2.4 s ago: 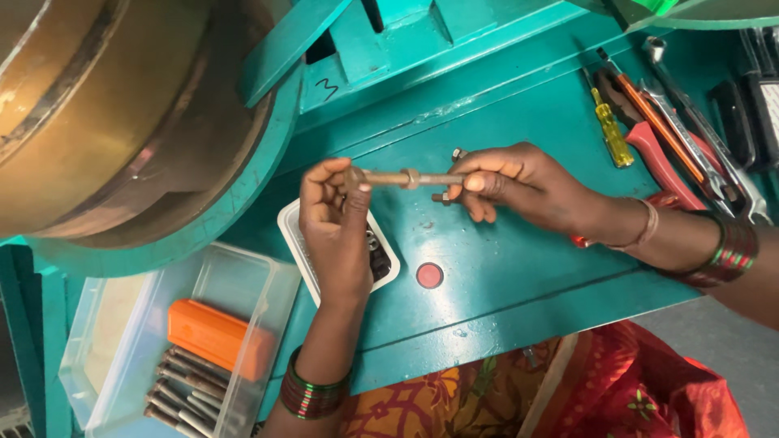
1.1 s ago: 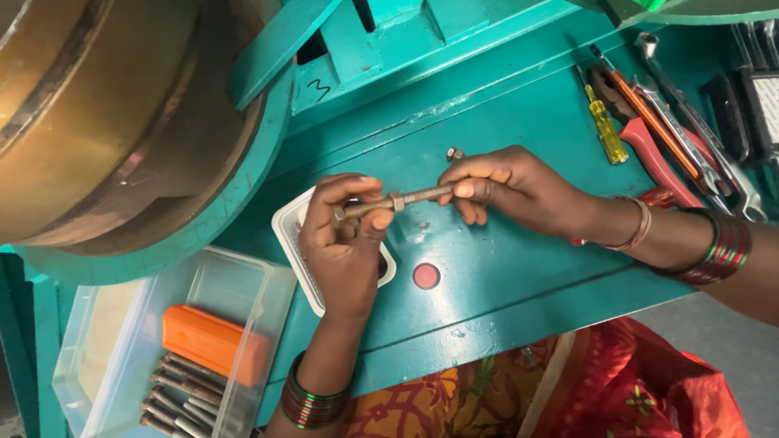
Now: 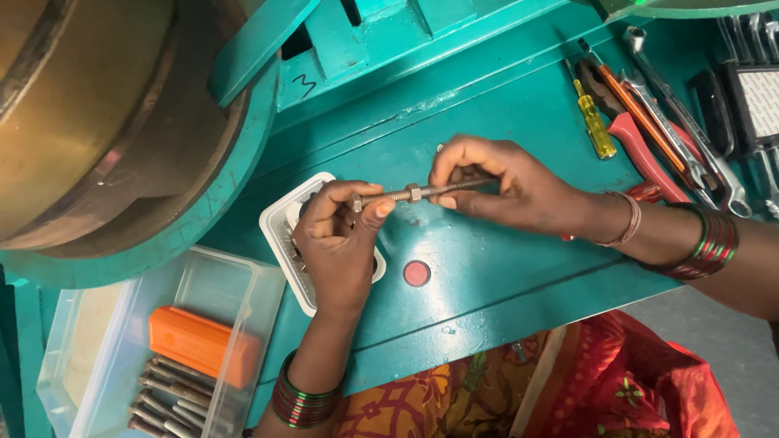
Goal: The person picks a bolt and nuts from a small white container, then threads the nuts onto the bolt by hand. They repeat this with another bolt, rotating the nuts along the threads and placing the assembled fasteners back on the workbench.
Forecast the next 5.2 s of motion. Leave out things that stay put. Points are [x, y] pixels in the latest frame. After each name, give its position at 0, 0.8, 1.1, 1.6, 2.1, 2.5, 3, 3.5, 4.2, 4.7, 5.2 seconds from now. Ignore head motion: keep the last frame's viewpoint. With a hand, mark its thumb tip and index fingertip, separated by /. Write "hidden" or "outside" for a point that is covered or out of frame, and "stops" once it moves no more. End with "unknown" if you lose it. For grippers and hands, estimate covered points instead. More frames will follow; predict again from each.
hex nut: [415, 192] [410, 189] [408, 191] [409, 190] [411, 192] [413, 188] [418, 188] [422, 188] [425, 183] stops
left hand: [392, 202]/[376, 193] [385, 201]/[370, 197] [384, 199]/[368, 198] [381, 199]/[366, 198] [381, 197]/[366, 198] [382, 199]/[367, 200] [381, 197]/[366, 198] [379, 196]/[365, 200] [377, 196]/[365, 198] [380, 199]/[367, 197] [375, 196]/[363, 198]
right hand: [448, 206]/[439, 192] [446, 203]/[434, 210] [449, 199]/[421, 170] [446, 199]/[419, 169] [445, 202]/[416, 183] [452, 196]/[427, 165] [446, 199]/[418, 171] [446, 200]/[419, 181] [453, 201]/[446, 208] stops

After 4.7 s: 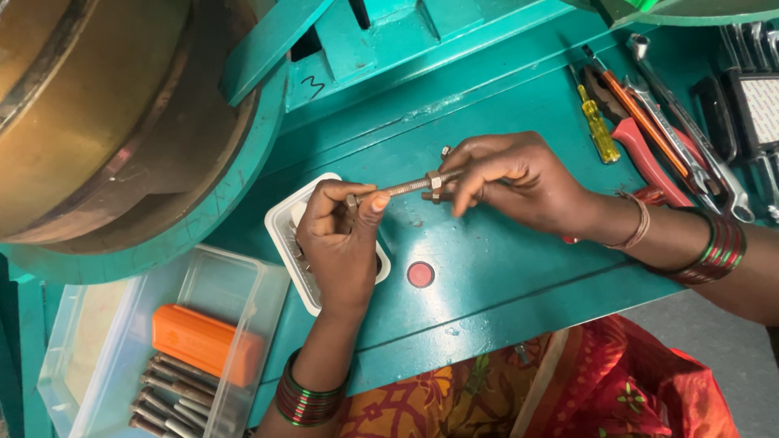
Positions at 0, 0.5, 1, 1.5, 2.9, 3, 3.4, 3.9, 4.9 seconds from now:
long rusty hex bolt: [416, 185] [415, 185] [413, 184] [415, 200] [419, 199] [418, 200] stops
hex nut: [435, 181] [432, 181] [433, 178] [437, 199] stops
right hand: [461, 197]/[455, 206] [458, 196]/[450, 204] [463, 197]/[454, 198] [448, 194]/[417, 189] [451, 221]/[434, 179] [444, 202]/[414, 189] [442, 202]/[418, 208] [442, 220]/[426, 197] [442, 207]/[418, 208]

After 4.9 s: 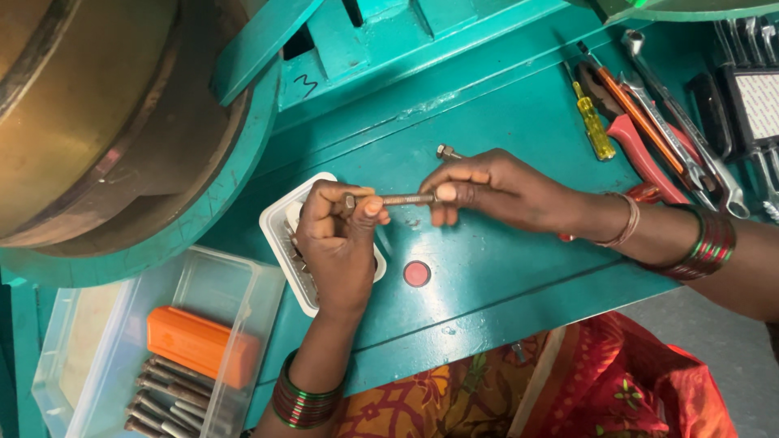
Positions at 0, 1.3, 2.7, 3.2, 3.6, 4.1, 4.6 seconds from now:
long rusty hex bolt: [413, 200] [409, 200] [399, 206] [398, 201] stops
left hand: [378, 199]/[368, 198] [379, 198]/[371, 200] [366, 195]/[362, 199] [362, 195]/[360, 198] [361, 194]/[357, 200] [366, 195]/[361, 198] [358, 191]/[357, 199]
right hand: [440, 202]/[416, 203] [437, 218]/[431, 192] [430, 223]/[414, 208] [442, 220]/[430, 178] [445, 213]/[428, 180] [436, 221]/[423, 203] [444, 219]/[430, 178]

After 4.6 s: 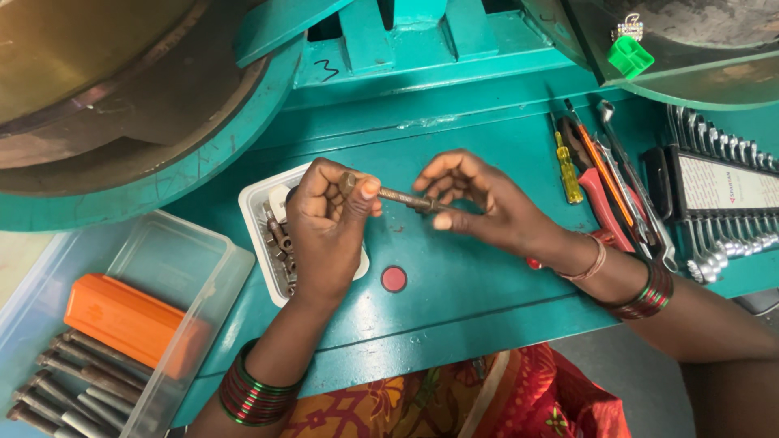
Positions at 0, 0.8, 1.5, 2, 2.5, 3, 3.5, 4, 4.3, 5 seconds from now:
right hand: [441, 225]/[431, 185] [439, 214]/[412, 207] [438, 214]/[414, 216] [433, 221]/[431, 188] [444, 219]/[423, 185] [434, 217]/[416, 205] [441, 220]/[430, 188] [433, 210]/[415, 215] [434, 208]/[416, 220] [441, 206]/[416, 215]

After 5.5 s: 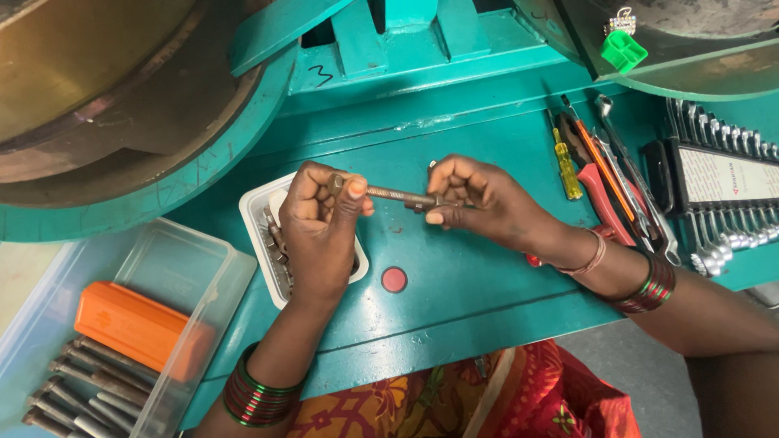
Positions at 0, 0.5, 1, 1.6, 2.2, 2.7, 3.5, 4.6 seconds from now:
long rusty hex bolt: [393, 195] [389, 194] [387, 194] [385, 193] [392, 179] [398, 153] [390, 185] [390, 186]
hex nut: [438, 202] [436, 205] [436, 205] [433, 204] [441, 198] [441, 193] [438, 221] [436, 224]
left hand: [362, 182]/[352, 191] [358, 181]/[349, 191] [360, 182]/[352, 191] [355, 179]/[345, 191] [383, 185]/[393, 161] [382, 191]/[365, 146] [403, 203]/[409, 167] [396, 200]/[402, 169]
right hand: [430, 216]/[428, 194] [439, 211]/[423, 187] [433, 202]/[412, 211] [434, 216]/[410, 198] [442, 197]/[422, 207] [442, 192]/[423, 204] [436, 219]/[421, 230] [434, 224]/[419, 234]

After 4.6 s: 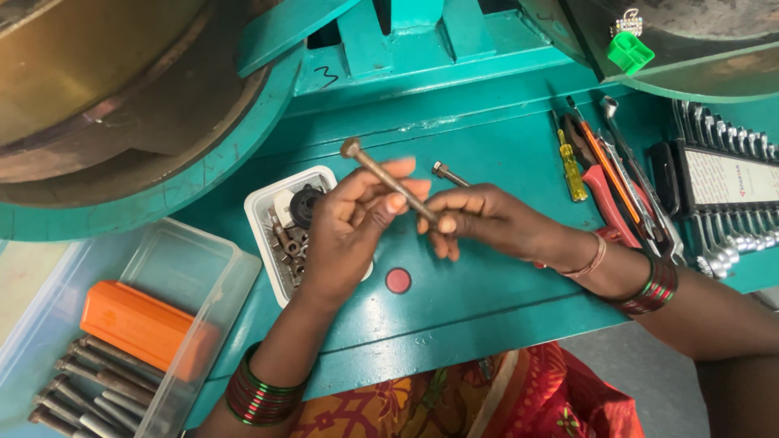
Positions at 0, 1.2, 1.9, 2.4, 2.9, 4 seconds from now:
long rusty hex bolt: [394, 185] [393, 184] [385, 199] [382, 199] [386, 197] [388, 189]
hex nut: [441, 224] [442, 227] [437, 239] stops
left hand: [400, 199]/[407, 169] [399, 199]/[406, 170] [411, 211]/[392, 188] [411, 214]/[392, 188] [409, 211]/[399, 188] [396, 197]/[377, 176]
right hand: [438, 224]/[423, 234] [440, 230]/[423, 236] [439, 241]/[420, 245] stops

